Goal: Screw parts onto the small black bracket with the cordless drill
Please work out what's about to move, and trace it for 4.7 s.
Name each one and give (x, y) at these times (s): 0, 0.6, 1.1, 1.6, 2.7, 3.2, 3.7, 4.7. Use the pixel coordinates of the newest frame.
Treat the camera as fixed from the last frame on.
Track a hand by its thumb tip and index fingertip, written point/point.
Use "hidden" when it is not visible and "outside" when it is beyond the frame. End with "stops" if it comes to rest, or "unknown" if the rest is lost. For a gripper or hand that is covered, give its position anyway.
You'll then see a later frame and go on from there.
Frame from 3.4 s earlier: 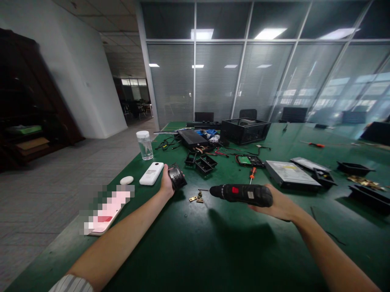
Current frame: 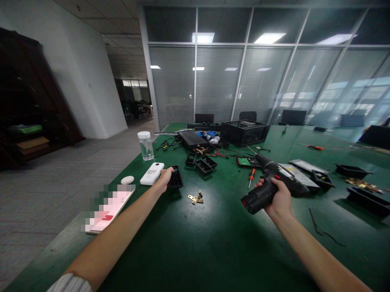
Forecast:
black cordless drill: (269, 183) (252, 194) (252, 193) (255, 186) (272, 181) (272, 181) (272, 182) (241, 197)
small black plastic bracket: (175, 178) (174, 177) (184, 165) stops
small black plastic bracket: (191, 161) (191, 161) (191, 161) (192, 160) hidden (176, 173) (179, 165) (170, 185)
left hand: (174, 170)/(173, 172) (175, 171)/(173, 168) (179, 179)/(177, 168) (192, 158)/(188, 157) unknown
right hand: (271, 180)/(266, 178) (251, 187)/(246, 188) (251, 185)/(248, 187) (256, 181)/(251, 184) (258, 187)/(260, 186) unknown

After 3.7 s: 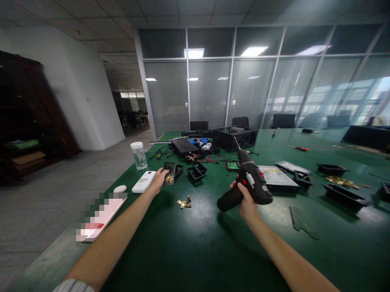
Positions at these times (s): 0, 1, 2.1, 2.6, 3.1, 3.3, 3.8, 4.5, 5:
black cordless drill: (249, 183) (219, 199) (201, 199) stops
small black plastic bracket: (169, 173) (159, 192) (158, 191) (159, 191) (160, 192) (161, 192) (160, 194) (163, 193) (164, 191)
left hand: (170, 171)/(169, 170) (151, 182)/(163, 184) (149, 182)/(162, 185) (150, 182)/(162, 184) (153, 180)/(162, 180) (156, 181)/(162, 179) (157, 182)/(163, 181) (158, 180)/(163, 180) (158, 179)/(163, 179)
right hand: (239, 184)/(238, 177) (214, 207)/(208, 199) (200, 213)/(196, 216) (198, 214)/(196, 217) (197, 208)/(194, 209) (197, 213)/(193, 211) (195, 208)/(193, 208) (197, 214)/(195, 211) (196, 212)/(195, 211)

